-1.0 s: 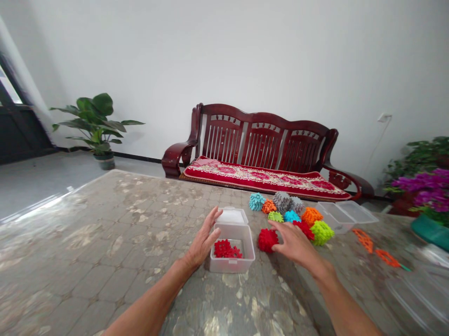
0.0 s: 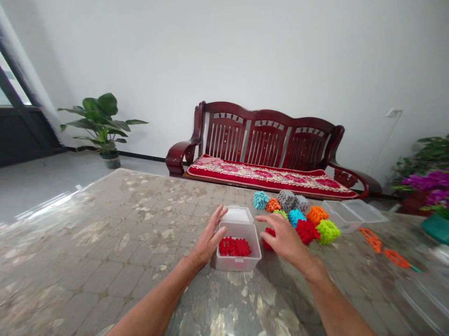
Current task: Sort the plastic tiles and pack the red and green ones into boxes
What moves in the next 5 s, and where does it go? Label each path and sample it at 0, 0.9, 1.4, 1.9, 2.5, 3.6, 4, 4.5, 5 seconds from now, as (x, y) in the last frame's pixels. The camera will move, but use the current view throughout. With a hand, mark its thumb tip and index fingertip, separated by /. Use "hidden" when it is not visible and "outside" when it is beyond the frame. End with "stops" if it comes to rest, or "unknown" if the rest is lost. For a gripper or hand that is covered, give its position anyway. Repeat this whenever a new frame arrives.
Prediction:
red frame tile: hidden (269, 226) (239, 245) hidden hidden hidden hidden hidden hidden
red window tile: hidden hidden hidden (272, 236) (251, 231) hidden hidden hidden hidden
red frame tile: hidden hidden hidden hidden hidden (273, 228) (234, 236) hidden hidden
red plastic tile: hidden hidden hidden hidden hidden hidden hidden (271, 237) (271, 227)
right hand: (264, 233)/(255, 220) (269, 238)/(265, 216) (245, 240)/(236, 224) (277, 244)/(270, 224) (259, 242)/(248, 219) (276, 236)/(270, 216) (239, 243)/(228, 226) (273, 247)/(267, 225) (273, 236)/(266, 217)

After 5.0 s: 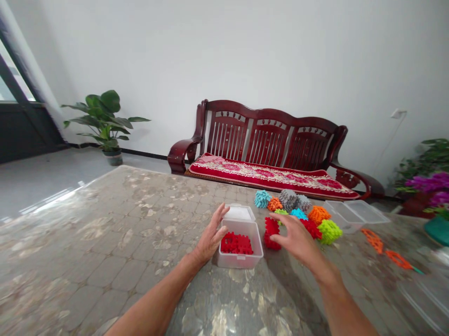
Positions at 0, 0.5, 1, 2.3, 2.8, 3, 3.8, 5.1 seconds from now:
red plastic tile: hidden hidden hidden hidden (306, 227) (300, 235) (294, 252) (291, 259)
right hand: (274, 235)/(268, 215) (259, 237)/(244, 221) (281, 245)/(273, 225) (303, 221)/(297, 216) (309, 227)/(304, 217) (304, 238)/(290, 225) (298, 261)/(283, 248) (292, 257)/(288, 248)

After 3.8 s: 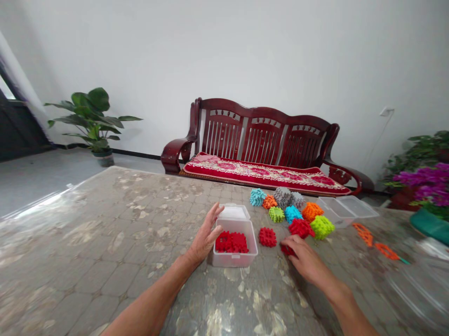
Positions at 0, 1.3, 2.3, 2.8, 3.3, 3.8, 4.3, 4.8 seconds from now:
red plastic tile: (288, 248) (286, 255) (286, 258) (234, 238) hidden hidden hidden hidden
red plastic tile: hidden hidden hidden hidden hidden (299, 225) (301, 223) (236, 240)
right hand: (292, 257)/(278, 245) (287, 254)/(283, 244) (290, 266)/(283, 249) (241, 240)/(233, 223) (267, 225)/(262, 221) (304, 224)/(303, 217) (300, 224)/(296, 214) (239, 245)/(231, 241)

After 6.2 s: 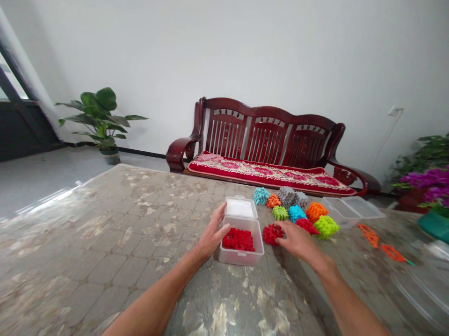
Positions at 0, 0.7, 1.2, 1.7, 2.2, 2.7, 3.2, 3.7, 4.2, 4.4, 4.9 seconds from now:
red window tile: (274, 231) (247, 233) hidden hidden hidden hidden hidden hidden hidden hidden hidden
red window tile: hidden hidden (271, 234) (270, 233) (251, 229) (250, 241) hidden hidden hidden hidden hidden
red frame tile: hidden hidden hidden hidden hidden hidden hidden hidden (270, 235) (270, 234) (248, 228)
right hand: (279, 238)/(273, 225) (254, 239)/(245, 225) (272, 226)/(266, 219) (276, 242)/(270, 230) (259, 238)/(250, 223) (259, 230)/(250, 225) (252, 235)/(246, 235) (251, 227)/(242, 229) (276, 242)/(267, 224) (277, 243)/(268, 231) (256, 236)/(245, 220)

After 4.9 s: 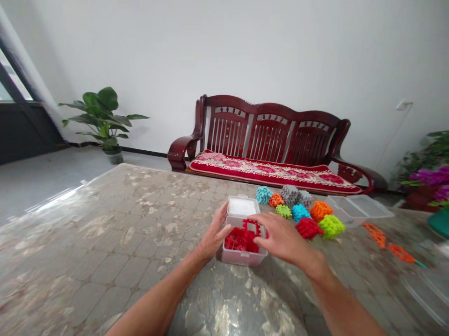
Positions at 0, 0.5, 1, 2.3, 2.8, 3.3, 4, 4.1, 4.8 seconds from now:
clear plastic box with hinged lid: (243, 239) (244, 239) (244, 239) (243, 238) (252, 244) stops
red plastic tile: hidden hidden hidden hidden (309, 225) (309, 226) (266, 240) (256, 246) hidden
left hand: (231, 225)/(229, 202) (231, 225)/(228, 202) (231, 225)/(228, 202) (232, 224)/(229, 201) (237, 229)/(236, 206) stops
right hand: (259, 236)/(248, 220) (260, 225)/(251, 221) (279, 243)/(272, 228) (299, 231)/(293, 224) (320, 231)/(317, 224) (319, 231)/(316, 228) (278, 245)/(276, 245) (265, 251)/(264, 252) (279, 241)/(272, 242)

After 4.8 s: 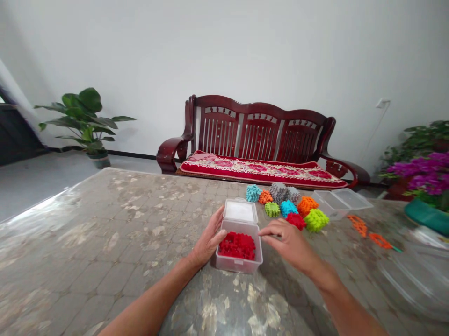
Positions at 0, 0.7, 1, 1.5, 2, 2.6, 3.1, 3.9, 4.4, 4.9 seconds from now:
red plastic tile: hidden hidden hidden (295, 220) (296, 221) (235, 236) hidden hidden hidden hidden
solid red tile: hidden hidden hidden hidden hidden hidden (294, 219) (288, 219) (243, 240) (243, 241)
right hand: (265, 237)/(258, 239) (238, 248)/(229, 254) (239, 242)/(231, 242) (302, 223)/(295, 208) (300, 228)/(293, 216) (236, 249)/(234, 234) (291, 221)/(286, 212) (283, 226)/(280, 211) (251, 244)/(242, 228) (296, 225)/(295, 215)

